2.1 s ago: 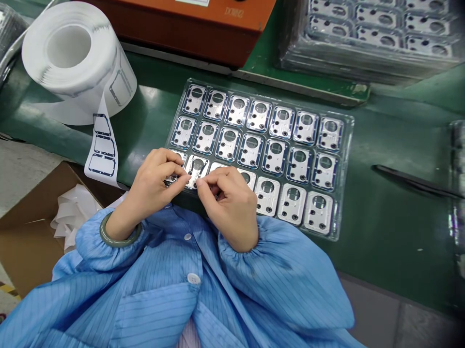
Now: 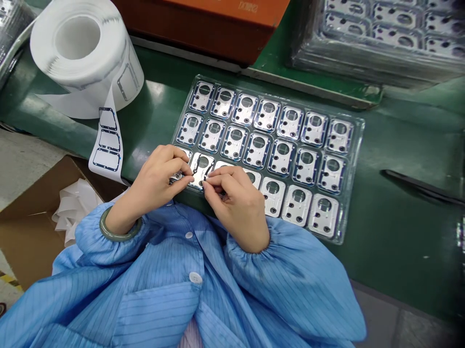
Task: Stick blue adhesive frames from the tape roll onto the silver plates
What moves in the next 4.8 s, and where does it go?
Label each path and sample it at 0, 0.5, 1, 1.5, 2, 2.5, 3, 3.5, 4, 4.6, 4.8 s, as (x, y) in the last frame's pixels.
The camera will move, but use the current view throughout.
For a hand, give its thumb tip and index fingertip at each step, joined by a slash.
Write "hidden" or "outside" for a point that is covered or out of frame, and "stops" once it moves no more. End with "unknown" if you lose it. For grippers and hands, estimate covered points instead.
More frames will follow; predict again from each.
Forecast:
silver plate: (201, 171) (201, 171) (210, 167) (229, 163) (226, 165) (219, 172) (211, 180) (205, 181) stops
blue adhesive frame: (201, 171) (201, 169) (211, 167) (230, 164) (227, 165) (220, 172) (212, 180) (206, 182) stops
left hand: (189, 175)/(188, 176) (187, 176)/(188, 175) (193, 175)/(192, 175) (199, 167)/(200, 146) (218, 175)/(211, 165) (208, 172)/(206, 169) (201, 168)/(200, 175) (193, 167)/(196, 171) (192, 169)/(193, 179) (193, 165)/(194, 175) (191, 166)/(190, 176)
right hand: (208, 183)/(208, 189) (205, 183)/(206, 186) (216, 187)/(217, 185) (232, 185)/(233, 183) (229, 189)/(231, 187) (224, 193)/(226, 195) (219, 199)/(223, 203) (218, 200)/(219, 204) (218, 203)/(218, 206) (240, 207)/(260, 177) (235, 201)/(224, 192)

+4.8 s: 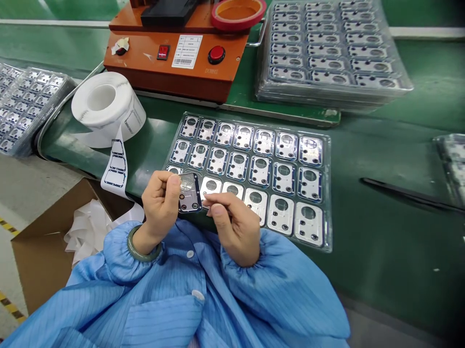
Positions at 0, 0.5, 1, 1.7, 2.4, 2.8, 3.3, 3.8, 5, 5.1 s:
silver plate: (188, 192) (193, 202) (204, 221) (198, 218) (199, 213) (190, 197) (186, 192) (202, 214) (188, 190) (188, 186)
blue adhesive frame: (188, 192) (193, 202) (204, 221) (197, 218) (198, 213) (190, 197) (186, 192) (202, 214) (188, 190) (188, 186)
left hand: (175, 177)/(177, 187) (184, 184)/(183, 195) (201, 200)/(196, 212) (199, 201)/(197, 208) (193, 191)/(192, 198) (181, 179)/(180, 185) (173, 173)/(174, 180) (202, 201)/(207, 197) (192, 178)/(193, 173) (191, 173)/(190, 171)
right hand: (213, 206)/(204, 198) (207, 210)/(204, 218) (219, 203)/(208, 216) (202, 211)/(210, 226) (205, 208)/(211, 222) (200, 212)/(202, 218) (195, 214)/(196, 200) (211, 205)/(205, 203) (210, 196)/(211, 186) (209, 196)/(209, 187)

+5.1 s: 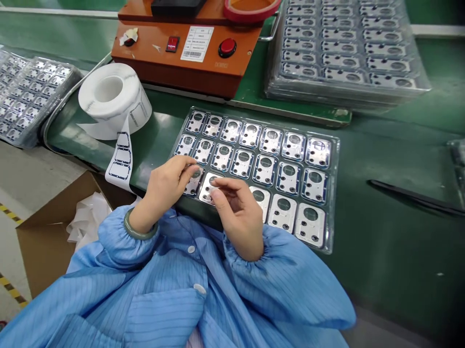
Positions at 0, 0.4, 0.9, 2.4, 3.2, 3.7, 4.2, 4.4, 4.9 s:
blue adhesive frame: (118, 171) (118, 171) (118, 171) (104, 160) (212, 190) stops
left hand: (196, 168)/(195, 166) (197, 168)/(195, 163) (112, 170)/(100, 165) (120, 177)/(94, 159) (195, 185)/(195, 173) (202, 189)/(198, 195) (206, 186)/(203, 191) (205, 188)/(201, 192) (204, 190)/(200, 195)
right hand: (214, 191)/(214, 182) (209, 192)/(208, 188) (208, 194)/(206, 192) (203, 197)/(201, 195) (224, 198)/(222, 206) (224, 199)/(220, 206) (224, 196)/(221, 204) (223, 197)/(221, 207) (219, 197)/(219, 209)

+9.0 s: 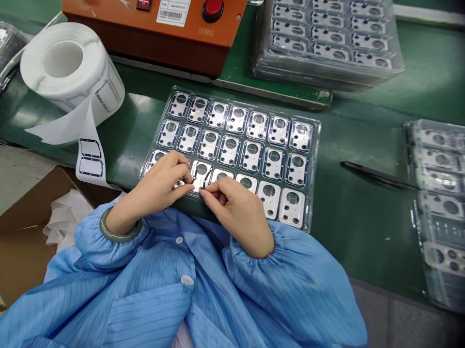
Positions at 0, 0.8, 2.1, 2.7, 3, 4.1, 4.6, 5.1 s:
silver plate: (201, 177) (211, 167) (215, 170) (209, 174) (204, 177) (199, 179) (200, 178) (201, 175)
blue adhesive frame: (201, 177) (211, 167) (216, 171) (210, 174) (205, 177) (200, 179) (200, 179) (202, 175)
left hand: (190, 184)/(188, 184) (194, 180)/(196, 179) (207, 176)/(201, 175) (200, 172)/(200, 172) (191, 172)/(193, 177) (167, 172)/(191, 166) (180, 173)/(193, 167) (178, 173)/(189, 170)
right hand: (205, 191)/(207, 197) (216, 188)/(215, 189) (221, 193)/(220, 196) (214, 195)/(216, 200) (210, 197)/(213, 202) stops

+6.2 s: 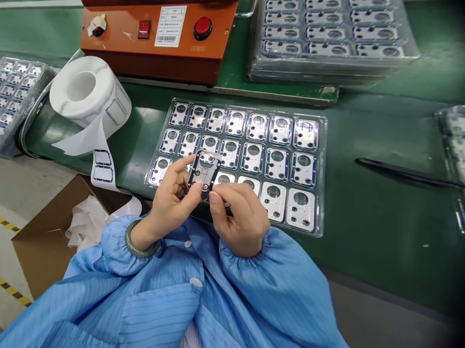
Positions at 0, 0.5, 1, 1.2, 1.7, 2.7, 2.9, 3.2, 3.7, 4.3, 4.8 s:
silver plate: (204, 171) (203, 177) (205, 184) (206, 187) (209, 188) (211, 186) (210, 188) (210, 190) (210, 190) (210, 190) (211, 182)
blue adhesive frame: (204, 171) (203, 177) (205, 184) (206, 187) (209, 188) (211, 186) (210, 188) (210, 190) (210, 190) (210, 190) (211, 182)
left hand: (202, 186)/(196, 157) (201, 189)/(202, 161) (202, 195)/(206, 169) (203, 196)/(207, 170) (207, 198)/(215, 176) (208, 197)/(214, 176) (208, 199)/(215, 177) (209, 198)/(216, 177) (209, 198)/(216, 176) (209, 198)/(216, 176) (203, 192)/(207, 172)
right hand: (213, 196)/(208, 190) (236, 202)/(236, 179) (217, 177)/(212, 161) (218, 175)/(214, 167) (225, 178)/(220, 173) (223, 184)/(223, 181) (222, 179)/(222, 176) (223, 174)/(222, 171) (222, 175)/(222, 171) (221, 174)/(221, 171) (219, 202)/(216, 201)

